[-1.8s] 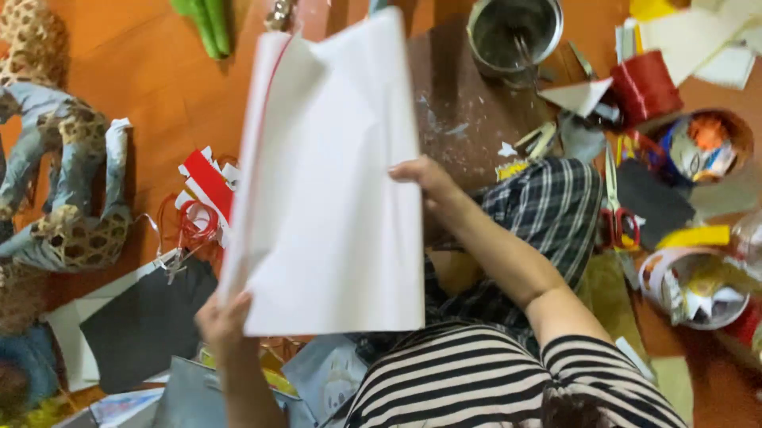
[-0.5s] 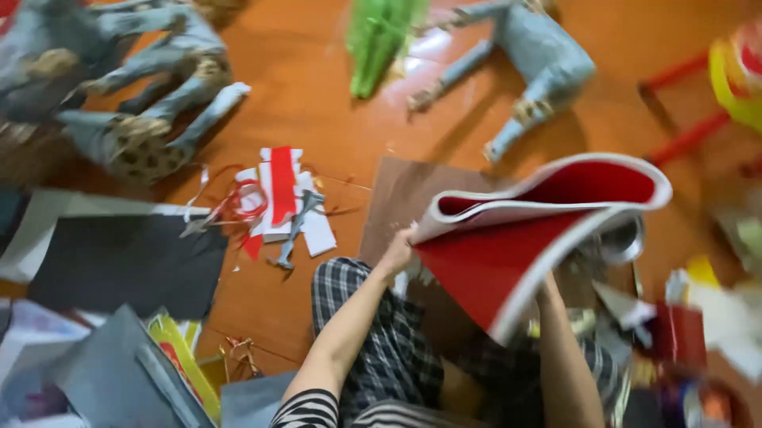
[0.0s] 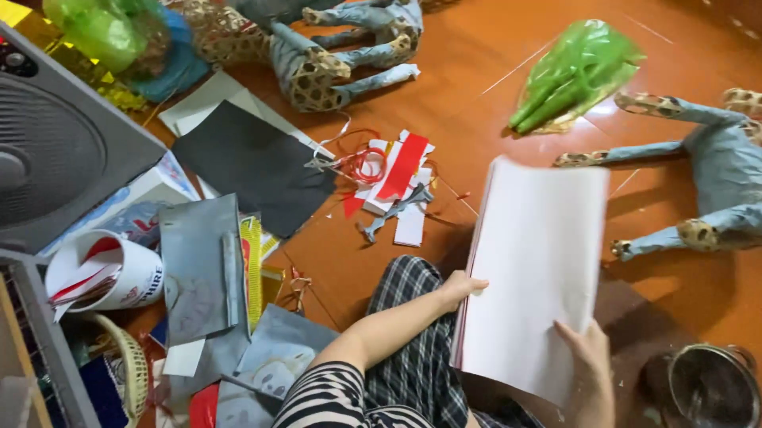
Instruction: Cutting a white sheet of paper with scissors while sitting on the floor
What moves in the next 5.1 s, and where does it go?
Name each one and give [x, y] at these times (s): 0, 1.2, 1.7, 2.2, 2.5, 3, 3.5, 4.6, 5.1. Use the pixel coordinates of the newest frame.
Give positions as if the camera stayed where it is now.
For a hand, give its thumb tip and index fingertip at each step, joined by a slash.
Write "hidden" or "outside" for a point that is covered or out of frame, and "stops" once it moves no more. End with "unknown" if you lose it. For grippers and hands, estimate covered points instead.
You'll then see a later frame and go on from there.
stack of red-and-white paper sheets: [532, 279] [523, 277] [526, 273] [519, 289] [524, 299] [523, 300] [521, 304] [520, 300] [521, 306]
left hand: [490, 284]/[490, 283] [495, 271]/[482, 281] [496, 270]/[485, 287] [491, 277]/[480, 300] stops
right hand: [555, 325]/[567, 317] outside/[462, 427] [477, 335]/[493, 335] [484, 380]/[486, 380] [485, 371]/[495, 378] [493, 369]/[503, 349] [496, 370]/[499, 375] [493, 368]/[497, 376] [488, 368]/[487, 362]

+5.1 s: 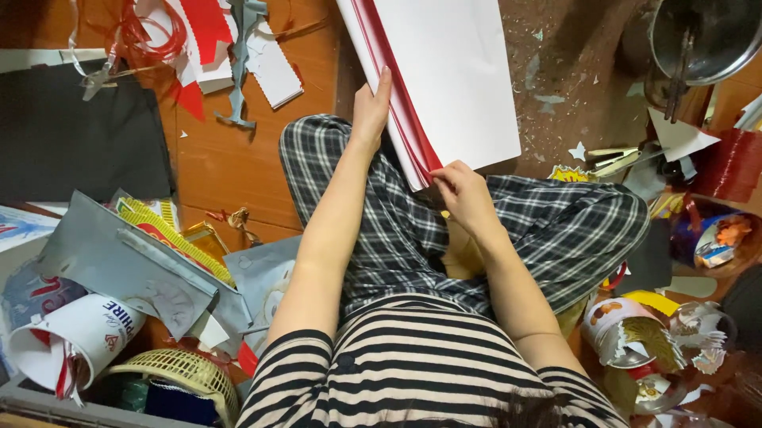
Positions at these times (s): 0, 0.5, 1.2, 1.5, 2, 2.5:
stack of red-and-white paper sheets: [435, 77] [435, 79] [436, 69] [423, 45] outside [425, 8]
left hand: [387, 70]/[391, 87] [386, 70]/[393, 88] [388, 71]/[397, 93] [397, 88]/[387, 77] [388, 54]/[371, 46] [381, 53]/[352, 44]
right hand: [435, 181]/[431, 174] [440, 179]/[447, 180] [439, 179]/[443, 178] [458, 162]/[466, 160] [488, 87]/[491, 73] [483, 98]/[488, 72]

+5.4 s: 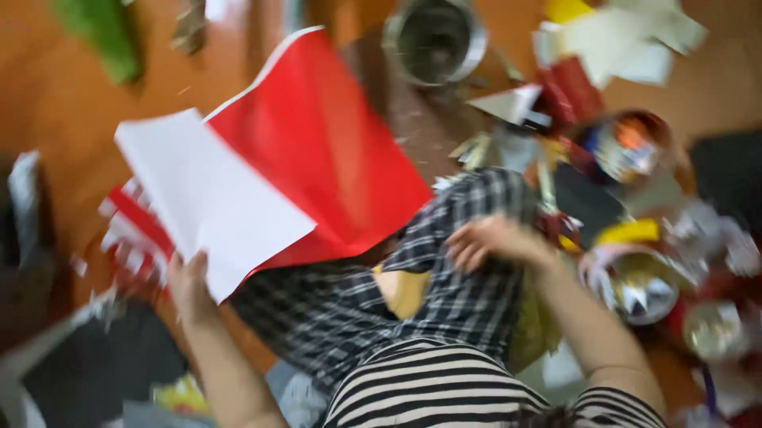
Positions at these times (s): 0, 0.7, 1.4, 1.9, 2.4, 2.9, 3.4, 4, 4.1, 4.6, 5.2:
white paper sheet with red reverse side: [274, 172] [223, 195] [304, 109] [322, 131] [330, 128] [320, 134] stops
left hand: [203, 253]/[185, 240] [233, 300]/[196, 281] [365, 187]/[358, 189] [251, 223]/[235, 220] [248, 212]/[242, 210] [248, 213]/[249, 218] [258, 215]/[254, 222] [356, 204]/[347, 184] [357, 202]/[347, 182] [355, 200]/[345, 181] [370, 209]/[355, 178]
right hand: [504, 225]/[452, 227] [335, 203]/[344, 193] [357, 91]/[379, 56] [425, 170]/[434, 154] [432, 151]/[438, 152] [421, 147]/[430, 124] [414, 150]/[410, 138] [416, 153]/[412, 139] [415, 151]/[413, 137] [412, 150]/[411, 135] [400, 161]/[398, 153]

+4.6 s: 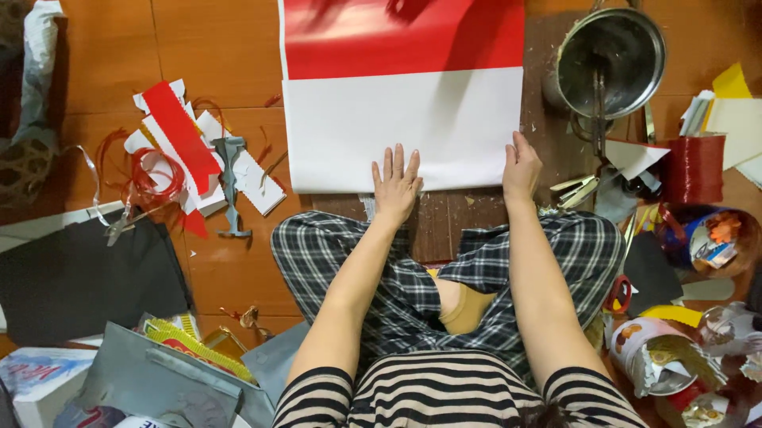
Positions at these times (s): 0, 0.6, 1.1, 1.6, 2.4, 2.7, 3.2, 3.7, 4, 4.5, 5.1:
white paper sheet with red reverse side: [402, 93] [409, 92] [415, 98] [410, 72] [405, 114] [400, 127] [416, 127] [416, 129] [417, 129] [423, 135] [425, 129]
left hand: [421, 176]/[416, 151] [431, 190]/[427, 152] [345, 193]/[362, 154] [322, 181]/[347, 158] [288, 129]/[306, 111] [303, 137]/[312, 123] [323, 173]/[318, 159] [322, 166]/[308, 143] [411, 112]/[406, 79] [401, 106]/[400, 73] [332, 99]/[305, 75]
right hand: [505, 147]/[512, 130] [488, 153]/[488, 144] [505, 185]/[505, 177] [499, 35]/[500, 38] [496, 32]/[505, 22] [512, 155]/[507, 148] [521, 165]/[516, 148] [520, 161]/[518, 147] [515, 166]/[519, 150] [416, 104]/[424, 73] [478, 160]/[492, 136]

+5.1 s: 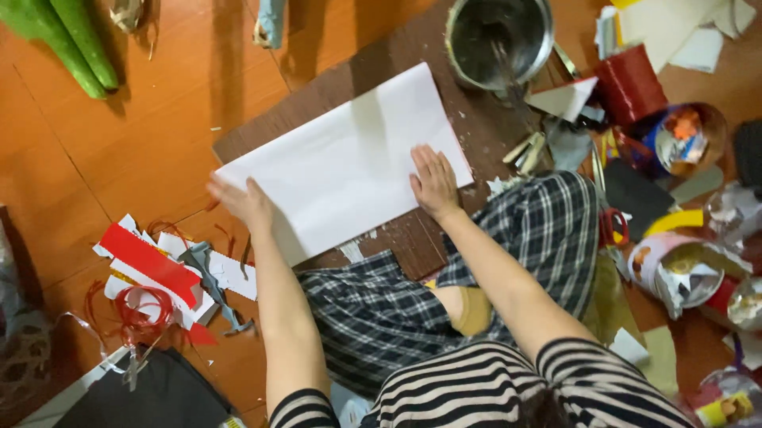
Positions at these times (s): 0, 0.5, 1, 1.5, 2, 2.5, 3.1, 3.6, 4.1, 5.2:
white paper sheet with red reverse side: [345, 166] [359, 160] [366, 156] [368, 157] [361, 156] [349, 151] [342, 156] [344, 152] [342, 156] [339, 163]
black-handled pinking scissors: [583, 95] [583, 95] [583, 95] [598, 101] [613, 183] [335, 287] [320, 273] [316, 256] [303, 244] [265, 216]
left hand: [251, 175]/[214, 165] [271, 227]/[256, 218] [283, 227]/[261, 220] [296, 233]/[276, 227] [310, 238]/[292, 226] [321, 223]/[286, 209] [320, 225]/[283, 209] [320, 227]/[288, 209] [305, 218]/[271, 203] [305, 222]/[265, 202]
right hand: [406, 175]/[408, 149] [432, 152]/[427, 140] [561, 124]/[552, 119] [587, 129]/[623, 89] [592, 202]/[587, 172] [342, 268]/[353, 284] [330, 275]/[342, 278] [318, 258]/[330, 260] [302, 239]/[321, 244] [264, 225]/[276, 193]

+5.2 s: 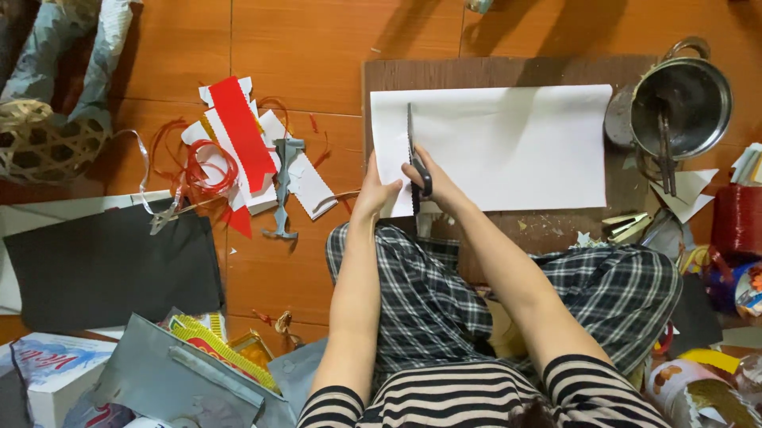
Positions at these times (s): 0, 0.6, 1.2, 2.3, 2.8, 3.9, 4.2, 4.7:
white paper sheet with red reverse side: [491, 150] [492, 146] [496, 143] [510, 153] [502, 154] [492, 179] stops
black-handled pinking scissors: [414, 158] [412, 142] [415, 160] [447, 236] [439, 243] [430, 214] [431, 207] [431, 196]
white paper strip with zigzag edge: hidden hidden [323, 139] [306, 158] stops
left hand: [405, 186]/[379, 148] [402, 182]/[378, 147] [333, 166]/[307, 136] [426, 200]/[410, 185] [425, 189]/[393, 163] [421, 195]/[394, 154] stops
right hand: [393, 165]/[407, 145] [390, 147]/[405, 123] [403, 181]/[413, 143] [440, 240]/[445, 220] [427, 257]/[438, 226] [414, 221]/[425, 203] [423, 213]/[427, 191] [415, 204]/[430, 177]

